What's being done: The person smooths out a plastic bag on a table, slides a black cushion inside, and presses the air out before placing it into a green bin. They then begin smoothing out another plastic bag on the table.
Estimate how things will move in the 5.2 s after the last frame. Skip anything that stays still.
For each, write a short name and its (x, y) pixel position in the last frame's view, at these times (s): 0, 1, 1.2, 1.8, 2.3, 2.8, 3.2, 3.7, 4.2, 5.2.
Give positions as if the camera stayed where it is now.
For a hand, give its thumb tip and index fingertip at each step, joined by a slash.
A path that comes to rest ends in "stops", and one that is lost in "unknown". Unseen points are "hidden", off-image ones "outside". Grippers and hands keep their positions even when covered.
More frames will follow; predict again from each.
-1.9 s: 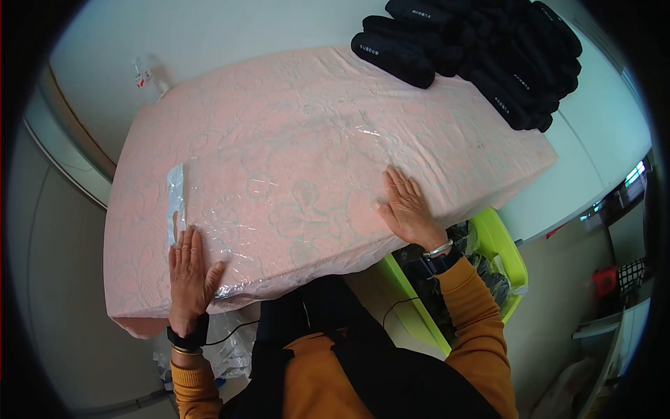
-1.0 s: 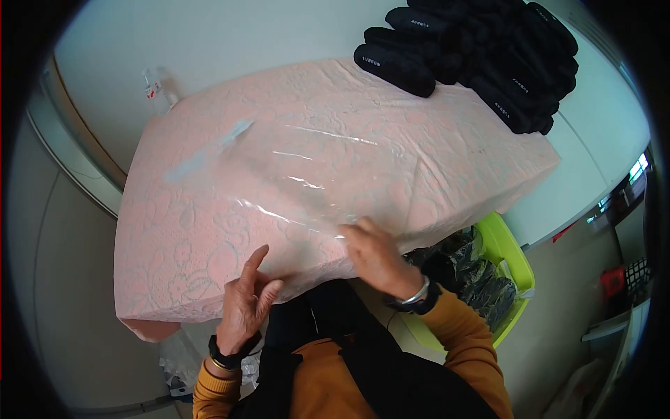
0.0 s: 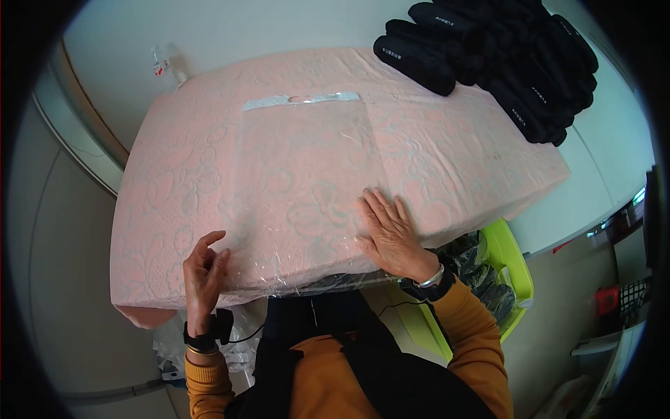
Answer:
left hand: (226, 253)/(222, 234) (314, 260)/(309, 230) (366, 270)/(362, 225) (303, 280)/(276, 222) (296, 285)/(270, 229) (270, 255)/(251, 221) (274, 259)/(264, 229) (270, 262)/(265, 235) stops
right hand: (361, 240)/(363, 201) (335, 229)/(329, 199) (329, 253)/(320, 216) (357, 244)/(362, 195) (370, 225)/(377, 183) (340, 228)/(337, 191) stops

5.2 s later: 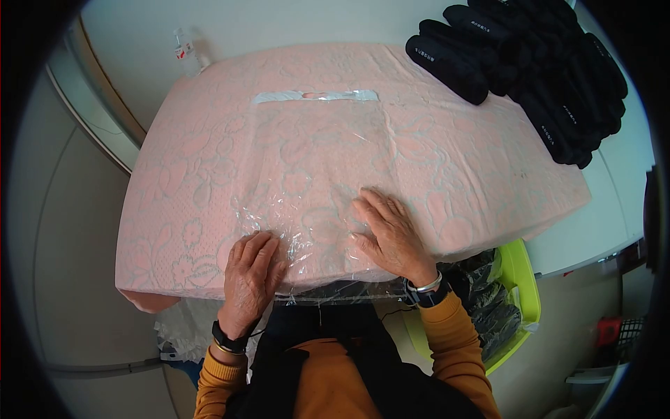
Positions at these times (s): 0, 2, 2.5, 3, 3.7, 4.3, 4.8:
clear plastic bag with white handle strip: (318, 192) (317, 192) (317, 193) (318, 193) (318, 195) (315, 199) (314, 206)

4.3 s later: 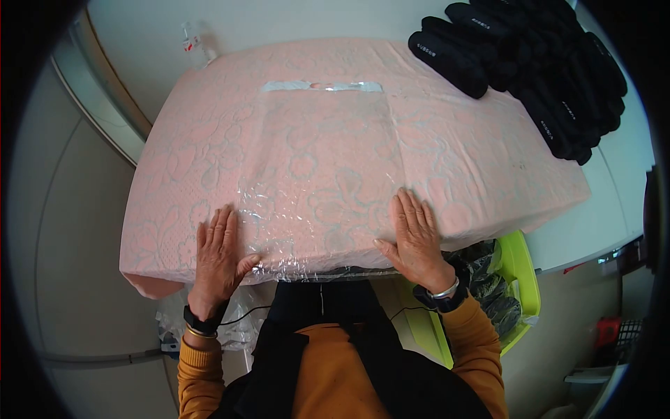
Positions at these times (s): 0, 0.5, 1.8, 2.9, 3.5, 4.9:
left hand: (262, 258)/(232, 213) (346, 301)/(343, 254) (263, 238)/(245, 197) (329, 160)/(319, 126) (232, 159)/(212, 137) (226, 238)/(211, 203)
right hand: (381, 241)/(398, 196) (346, 248)/(350, 225) (385, 224)/(398, 184) (342, 145)/(348, 117) (392, 138)/(407, 115) (432, 194)/(441, 163)

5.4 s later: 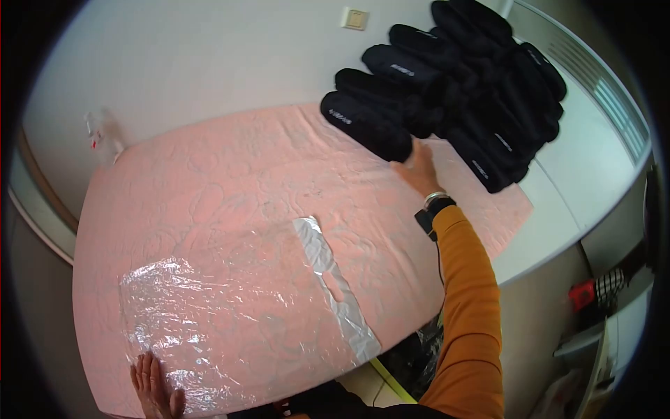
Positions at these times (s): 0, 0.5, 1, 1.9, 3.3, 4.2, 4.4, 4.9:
black cushion with white lettering: (366, 126) (356, 130) (323, 178) (194, 391) (214, 394) outside outside outside
left hand: (177, 393)/(153, 362) (178, 392)/(154, 363) (180, 396)/(153, 368) outside/(111, 383) outside/(149, 404) outside/(198, 410) outside outside
right hand: (392, 164)/(416, 138) (378, 163)/(392, 145) (392, 226)/(378, 198) (319, 392)/(290, 346) (328, 362)/(308, 320) (376, 392)/(356, 377) (404, 403)/(373, 389) (402, 418)/(369, 372)

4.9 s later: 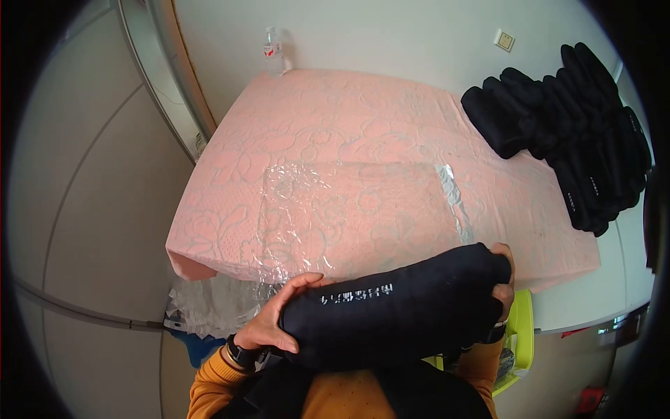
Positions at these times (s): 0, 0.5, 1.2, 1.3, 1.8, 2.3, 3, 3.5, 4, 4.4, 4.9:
clear plastic bag with white handle strip: (361, 218) (361, 218) (361, 218) (342, 223) (343, 218) (336, 224) (362, 229) (387, 238) (413, 237) (399, 220) (386, 226)
black cushion with white lettering: (394, 308) (326, 257) (247, 225) (245, 223) (236, 240) (254, 252) (251, 272) (282, 266) (344, 238) (376, 215) (375, 218)
left hand: (309, 356)/(325, 277) (225, 291)/(231, 266) (178, 303)/(182, 290) (177, 302)/(181, 289) (178, 309)/(185, 289) (185, 314)/(191, 297) (183, 321)/(191, 306) (208, 306)/(208, 276) (265, 271)/(267, 246) (312, 256)/(313, 235) (305, 267)/(305, 241)
right hand: (497, 289)/(485, 246) (439, 239)/(434, 211) (429, 234)/(422, 228) (425, 225)/(422, 216) (308, 245)/(319, 227) (336, 253)/(345, 243) (348, 224)/(354, 225) (336, 238)/(342, 241) (350, 246)/(356, 246) (335, 282)/(341, 274) (370, 219)/(380, 184)

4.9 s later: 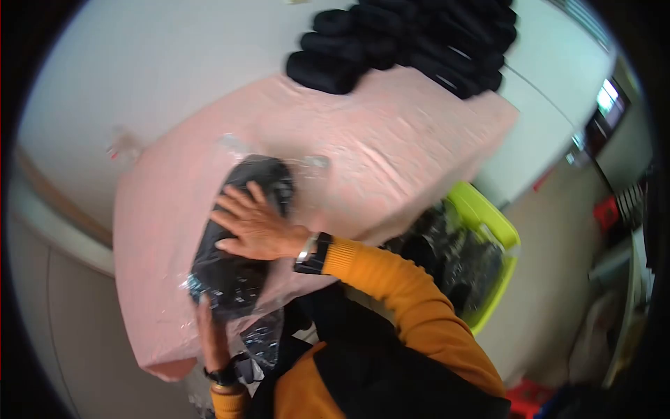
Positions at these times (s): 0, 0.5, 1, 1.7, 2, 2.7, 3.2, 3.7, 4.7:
clear plastic bag with white handle strip: (246, 241) (239, 240) (243, 237) (237, 235) (230, 241) (442, 219) (422, 215) (418, 215) hidden
black cushion with white lettering: (241, 239) (238, 237) (242, 234) (231, 240) (226, 244) (447, 221) (422, 215) (417, 216) hidden
left hand: (219, 315)/(204, 295) (205, 290)/(178, 254) (237, 306)/(196, 255) (237, 321)/(187, 279) (241, 318)/(194, 290) (297, 301)/(294, 260) (294, 305)/(290, 254) (287, 297)/(288, 251) (297, 284)/(284, 243)
right hand: (222, 248)/(215, 213) (211, 268)/(206, 228) (246, 275)/(231, 222) (277, 247)/(291, 215) (245, 285)/(244, 245) (450, 251)/(451, 239) (414, 225)/(432, 219) (356, 240)/(366, 215) (352, 183)/(355, 178)

